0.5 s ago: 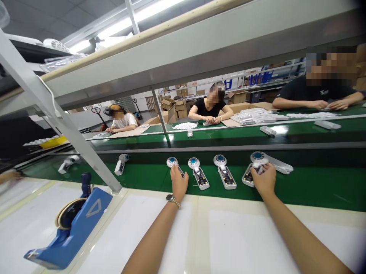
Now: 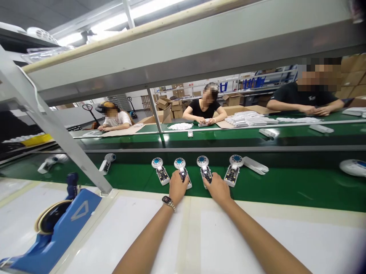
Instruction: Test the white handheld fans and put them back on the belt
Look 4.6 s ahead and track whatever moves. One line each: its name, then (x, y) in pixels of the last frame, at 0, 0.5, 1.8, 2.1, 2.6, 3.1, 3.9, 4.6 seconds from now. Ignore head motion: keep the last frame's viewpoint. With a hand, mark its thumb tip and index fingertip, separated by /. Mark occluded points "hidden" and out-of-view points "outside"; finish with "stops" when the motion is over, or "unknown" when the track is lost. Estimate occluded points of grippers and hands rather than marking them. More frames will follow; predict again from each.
white handheld fan: (183, 173) (177, 171) (193, 182) stops
white handheld fan: (205, 171) (200, 169) (209, 182) stops
left hand: (188, 176)/(184, 173) (182, 173)/(174, 169) (197, 188)/(196, 177) (198, 188)/(197, 175) (198, 187)/(197, 176) stops
right hand: (204, 178)/(209, 177) (203, 173)/(204, 172) (208, 185)/(208, 171) (208, 185)/(207, 171) (208, 185)/(207, 171) (208, 185)/(207, 172) (208, 186)/(207, 173) (207, 188)/(206, 173)

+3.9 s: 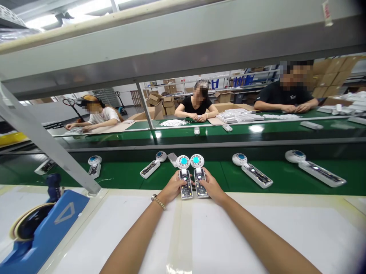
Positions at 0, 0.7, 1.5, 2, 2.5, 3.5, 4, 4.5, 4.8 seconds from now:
white handheld fan: (185, 177) (185, 178) (185, 178) (179, 189) (136, 172) stops
white handheld fan: (200, 177) (199, 177) (199, 178) (199, 194) (213, 168) (215, 160) (192, 155) (164, 175) (157, 174)
white plastic handle cover: (173, 159) (173, 159) (173, 159) (173, 159) (133, 157) (135, 140) (136, 133) stops
white handheld fan: (252, 170) (252, 170) (252, 170) (252, 170) (252, 170) (252, 170) (252, 170) (252, 170) (158, 171)
white handheld fan: (315, 168) (315, 168) (315, 168) (315, 168) (315, 168) (315, 168) (315, 168) (315, 168) (193, 170)
left hand: (189, 182)/(187, 173) (190, 184)/(187, 173) (189, 184)/(187, 173) (178, 167)/(187, 181) (144, 164)/(137, 161) unknown
right hand: (199, 181)/(198, 169) (198, 183)/(197, 168) (198, 183)/(198, 169) (209, 169)/(198, 183) (217, 173)/(219, 171) (212, 180)/(210, 170) (195, 177)/(190, 167) (186, 167)/(186, 159) (200, 173)/(206, 170)

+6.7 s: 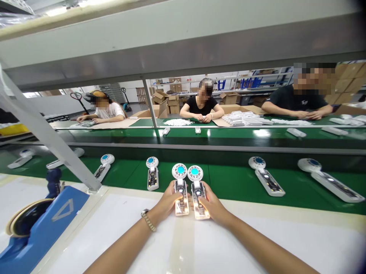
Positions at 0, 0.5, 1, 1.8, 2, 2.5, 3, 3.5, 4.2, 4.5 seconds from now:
white handheld fan: (181, 190) (181, 191) (181, 190) (182, 191) (181, 192) (182, 193) (182, 194) (183, 199) (185, 175) (170, 180)
white handheld fan: (198, 193) (199, 193) (199, 193) (200, 194) (200, 196) (202, 198) (203, 200) (208, 208) (201, 172) (200, 174)
white handheld fan: (266, 177) (266, 177) (266, 177) (266, 177) (266, 177) (266, 177) (266, 177) (266, 177) (266, 177) (167, 170)
white handheld fan: (330, 180) (330, 180) (330, 180) (330, 180) (330, 180) (330, 180) (330, 180) (330, 180) (330, 180) (220, 174)
left hand: (185, 195)/(183, 185) (186, 195)/(184, 184) (187, 195)/(184, 184) (186, 196)/(184, 184) (187, 199)/(184, 184) (186, 200)/(184, 185) (186, 199)/(184, 185) (183, 187)/(186, 186) (187, 162)/(186, 168) (174, 170)/(168, 168)
right hand: (196, 196)/(196, 183) (197, 195)/(196, 182) (196, 196)/(196, 182) (197, 196)/(195, 183) (196, 199)/(195, 184) (197, 200)/(195, 184) (196, 200)/(195, 184) (199, 198)/(196, 186) (203, 170)/(204, 163) (210, 174)/(215, 169)

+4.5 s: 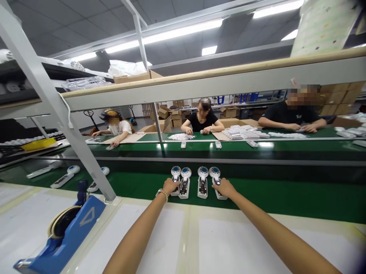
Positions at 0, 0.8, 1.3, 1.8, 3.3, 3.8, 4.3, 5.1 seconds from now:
white handheld fan: (175, 181) (197, 201) (195, 198) (195, 200) (196, 201) (198, 202) stops
white handheld fan: (218, 183) (212, 199) (208, 197) (209, 198) (210, 201) stops
left hand: (181, 182)/(175, 180) (198, 197)/(193, 191) (196, 203)/(194, 193) (196, 203)/(193, 194) (197, 206)/(194, 194) stops
right hand: (213, 186)/(217, 181) (208, 198)/(209, 186) (207, 200)/(209, 189) (208, 201)/(209, 190) (208, 206)/(208, 190) stops

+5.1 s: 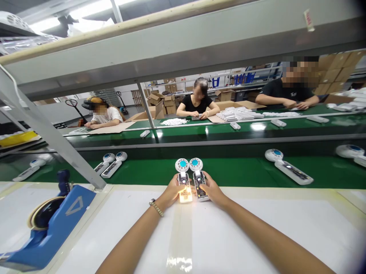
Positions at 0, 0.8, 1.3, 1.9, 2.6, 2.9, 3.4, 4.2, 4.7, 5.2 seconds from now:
white handheld fan: (184, 181) (186, 181) (187, 182) (185, 182) (185, 182) (183, 183) (154, 199) (167, 197) (163, 175) (147, 171)
white handheld fan: (200, 180) (201, 180) (201, 180) (200, 181) (200, 180) (199, 181) (187, 190) (196, 197) (205, 170) (185, 164)
left hand: (189, 186)/(186, 176) (189, 185)/(186, 177) (189, 186)/(185, 177) (188, 185)/(185, 176) (188, 187)/(185, 177) (189, 187)/(185, 177) (189, 192)/(184, 179) (181, 175)/(187, 181) (172, 170)/(169, 171) (174, 176)/(171, 168)
right hand: (199, 185)/(198, 171) (199, 185)/(198, 171) (199, 185)/(198, 171) (199, 185)/(198, 172) (199, 185)/(199, 171) (199, 185)/(200, 171) (199, 186)/(202, 172) (206, 176)/(200, 181) (208, 166)/(209, 166) (246, 163)/(248, 156)

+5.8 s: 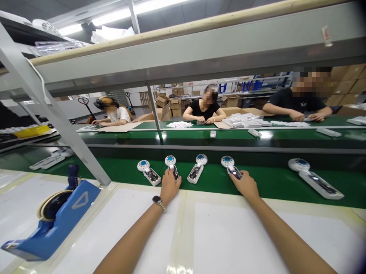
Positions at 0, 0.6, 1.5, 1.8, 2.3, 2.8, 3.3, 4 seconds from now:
white handheld fan: (172, 168) (168, 165) (181, 170) (188, 174) (186, 178) stops
white handheld fan: (233, 170) (216, 171) (231, 171) (228, 176) (227, 178) (224, 179) (222, 179) (219, 180)
left hand: (179, 177)/(175, 171) (172, 170)/(165, 168) (188, 176)/(182, 170) (193, 180)/(188, 178) (187, 180)/(185, 174) (188, 181)/(185, 175) (189, 182)/(186, 176) (190, 186)/(187, 176)
right hand: (232, 174)/(239, 173) (219, 180)/(223, 172) (226, 174)/(224, 177) (220, 179)/(219, 177) (220, 181)/(218, 176) (220, 182)/(218, 176) (220, 182)/(218, 175) (218, 187)/(214, 176)

